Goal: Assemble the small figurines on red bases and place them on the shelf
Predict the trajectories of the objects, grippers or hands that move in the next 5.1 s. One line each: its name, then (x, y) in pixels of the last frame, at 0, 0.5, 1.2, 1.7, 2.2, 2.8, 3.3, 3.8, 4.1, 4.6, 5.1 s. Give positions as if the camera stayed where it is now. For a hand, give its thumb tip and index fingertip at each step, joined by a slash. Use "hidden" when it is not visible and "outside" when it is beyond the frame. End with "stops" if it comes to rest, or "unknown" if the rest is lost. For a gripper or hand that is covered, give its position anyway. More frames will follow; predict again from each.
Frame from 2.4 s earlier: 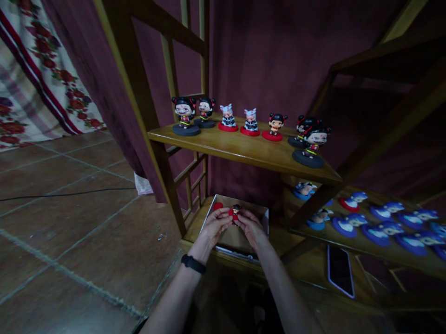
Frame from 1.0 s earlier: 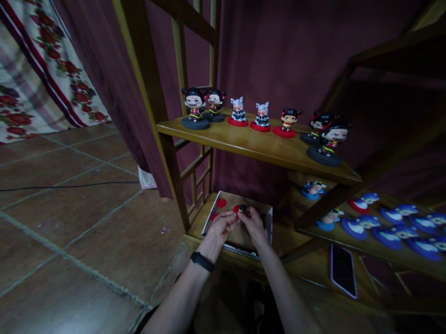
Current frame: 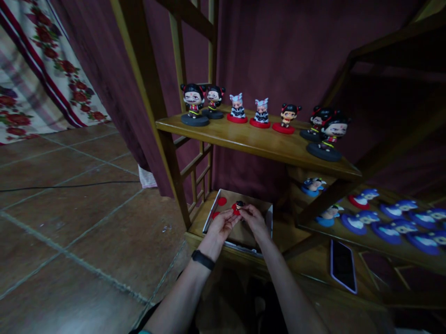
small black-haired figurine on a red base: (238, 208) (235, 210) (236, 210) (236, 212) (240, 221) (252, 242) (248, 237) (243, 233) (244, 234) (245, 229) (243, 225)
left hand: (233, 212)/(235, 209) (233, 210)/(234, 208) (234, 211)/(234, 208) (236, 212)/(235, 210) (240, 220)/(239, 218) (246, 248)/(249, 235) (241, 241)/(246, 229) (245, 237)/(243, 235) (245, 236)/(242, 233) (248, 237)/(245, 227) (243, 234)/(243, 224)
right hand: (241, 210)/(241, 209) (241, 211)/(240, 207) (241, 212)/(240, 205) (241, 213)/(240, 210) (242, 225)/(242, 217) (252, 246)/(253, 234) (247, 240)/(250, 227) (247, 238)/(247, 231) (247, 237)/(247, 232) (250, 233)/(249, 229) (249, 234)/(248, 224)

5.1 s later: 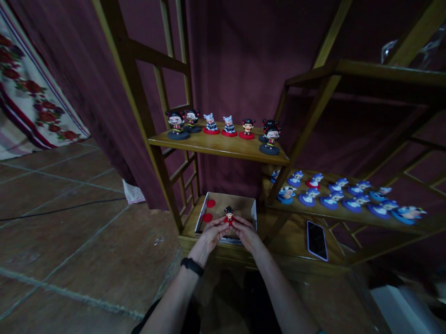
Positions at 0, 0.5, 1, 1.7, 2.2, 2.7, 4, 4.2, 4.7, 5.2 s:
small black-haired figurine on a red base: (229, 218) (228, 217) (228, 217) (230, 217) (230, 221) (229, 221) (223, 225) (221, 226) (219, 209) (235, 245)
left hand: (230, 225)/(229, 218) (232, 225)/(230, 216) (234, 224)/(227, 218) (234, 225)/(231, 216) (232, 223)/(231, 218) (233, 224)/(232, 219) (231, 234)/(226, 225) (229, 235)/(224, 225) (230, 225)/(222, 210) unknown
right hand: (234, 224)/(233, 216) (234, 224)/(233, 215) (235, 223)/(234, 215) (236, 223)/(235, 217) (234, 223)/(234, 219) (232, 224)/(232, 220) (233, 229)/(230, 220) (235, 227)/(231, 220) (243, 227)/(239, 220) (249, 251)/(243, 240)

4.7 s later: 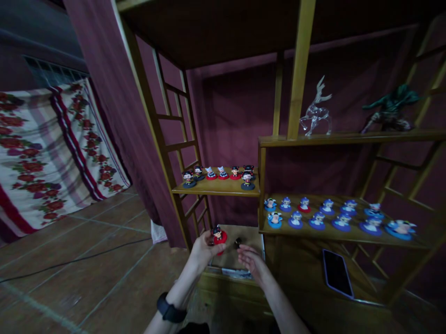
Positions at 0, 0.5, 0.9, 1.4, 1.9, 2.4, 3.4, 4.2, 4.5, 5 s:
small black-haired figurine on a red base: (219, 236) (237, 269) (239, 289) (239, 288) (237, 290) (241, 285) (245, 286) (239, 288) (239, 285) (240, 282)
right hand: (245, 254)/(242, 248) (248, 275)/(244, 265) (247, 295)/(244, 284) (244, 297)/(243, 286) (241, 296)/(241, 287) (242, 294)/(242, 279) (243, 293)/(242, 277) (240, 294)/(239, 284) (242, 292)/(241, 284) (243, 291)/(243, 284)

